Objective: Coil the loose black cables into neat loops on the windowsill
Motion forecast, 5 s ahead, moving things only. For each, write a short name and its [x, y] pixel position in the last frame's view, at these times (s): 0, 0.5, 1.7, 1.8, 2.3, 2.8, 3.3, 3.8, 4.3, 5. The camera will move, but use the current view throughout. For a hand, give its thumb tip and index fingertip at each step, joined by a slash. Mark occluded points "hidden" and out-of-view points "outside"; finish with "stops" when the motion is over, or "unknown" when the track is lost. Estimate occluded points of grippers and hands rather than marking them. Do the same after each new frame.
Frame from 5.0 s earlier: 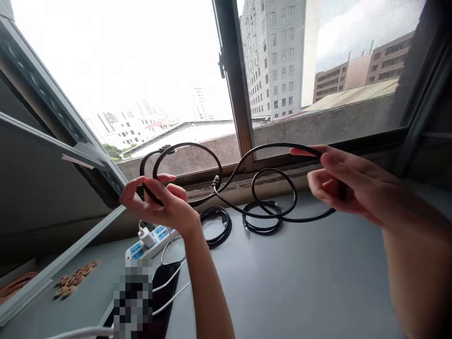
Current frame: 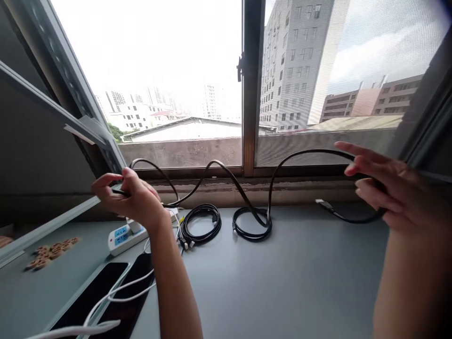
black HDMI cable: [242, 191] [236, 194] [237, 184] [239, 184] [237, 185] [238, 198] [236, 218] [270, 194] [262, 198] [233, 176]
left hand: [151, 147]/[162, 150] [205, 164]/[202, 157] [148, 166]/[154, 158] [151, 160]/[157, 153] [145, 158]/[159, 153] [191, 163]/[197, 162] [252, 175]/[252, 173] [239, 173]/[233, 158] [250, 182]/[250, 198] [215, 165]/[202, 187]
right hand: [354, 159]/[338, 148] [269, 193]/[260, 174] unknown

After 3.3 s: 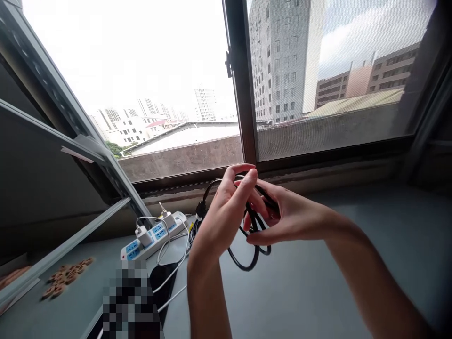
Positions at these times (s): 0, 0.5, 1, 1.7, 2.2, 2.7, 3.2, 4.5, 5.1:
black HDMI cable: [249, 218] [280, 187] [273, 192] [238, 173] [243, 188] [229, 173] [242, 169] [243, 158] [243, 186]
left hand: [260, 169]/[258, 168] [245, 169]/[236, 154] [257, 178]/[260, 194] [217, 165]/[207, 189] [228, 174]/[215, 189] [203, 172]/[199, 194] [217, 158]/[206, 206] [221, 168]/[212, 202] [224, 171]/[221, 184]
right hand: [249, 242]/[232, 189] [276, 174]/[267, 159] [268, 180]/[261, 176] [274, 173]/[255, 181] [268, 162]/[267, 172] [251, 185]/[249, 166] [258, 185]/[257, 188] [260, 170]/[250, 182] [257, 174]/[257, 161]

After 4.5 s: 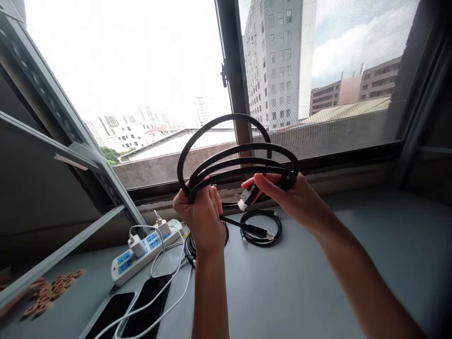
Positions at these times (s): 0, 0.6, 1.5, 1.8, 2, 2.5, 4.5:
black HDMI cable: [235, 168] [237, 194] [262, 224] [266, 227] [265, 228] [259, 231] [259, 231]
left hand: [214, 177]/[205, 212] [219, 178]/[215, 192] [251, 218]/[247, 208] [255, 215]/[248, 214] [252, 209]/[249, 209] [225, 215]/[225, 219] unknown
right hand: [252, 179]/[243, 190] [251, 182]/[251, 169] [261, 205]/[259, 203] [266, 209]/[262, 206] [264, 208]/[262, 207] [259, 196]/[255, 194] [224, 219]/[234, 220]

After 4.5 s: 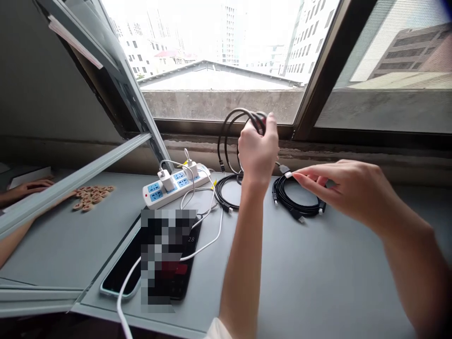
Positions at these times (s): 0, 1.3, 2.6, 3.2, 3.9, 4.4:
black HDMI cable: hidden [365, 112] [332, 140] [419, 148] outside [441, 130]
right hand: [300, 178]/[299, 182] [446, 126]/[407, 115] outside unknown

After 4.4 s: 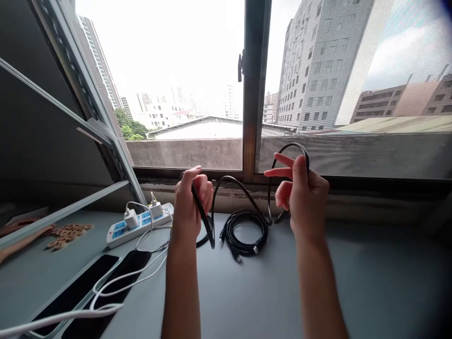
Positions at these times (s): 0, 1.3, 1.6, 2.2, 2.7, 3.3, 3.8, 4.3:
black HDMI cable: [247, 193] [251, 191] [253, 196] [274, 197] [289, 189] [263, 202] [273, 187] [276, 171]
left hand: [202, 167]/[197, 199] [238, 170]/[234, 210] [238, 166]/[240, 203] [257, 183]/[246, 186] [264, 183]/[253, 155] [241, 172]/[230, 202] [254, 187]/[256, 209] [257, 173]/[263, 184]
right hand: [298, 155]/[272, 159] [235, 212]/[252, 161] [247, 214]/[252, 165] [284, 184]/[282, 163] [307, 187]/[308, 162] [270, 185]/[265, 178] [283, 178]/[277, 175] [299, 164]/[295, 156]

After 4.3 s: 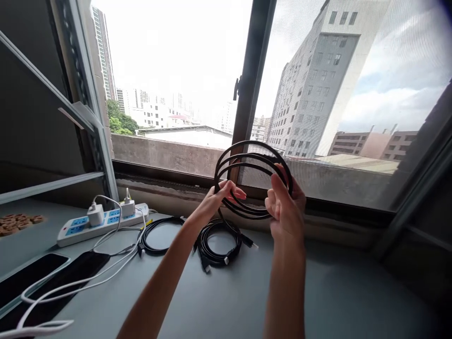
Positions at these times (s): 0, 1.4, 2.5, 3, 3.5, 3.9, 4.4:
black HDMI cable: [252, 181] [229, 194] [228, 195] [230, 198] [228, 199] [229, 200] [239, 206]
left hand: [236, 182]/[241, 193] [227, 179]/[224, 188] [213, 164]/[196, 191] [216, 166]/[207, 187] [220, 174]/[211, 184] [225, 176]/[206, 192] [235, 184]/[229, 192]
right hand: [269, 176]/[269, 170] [244, 181]/[243, 183] [246, 179]/[242, 177] [248, 192]/[248, 165] [247, 193]/[244, 170] [244, 182]/[244, 170] [257, 181]/[249, 171]

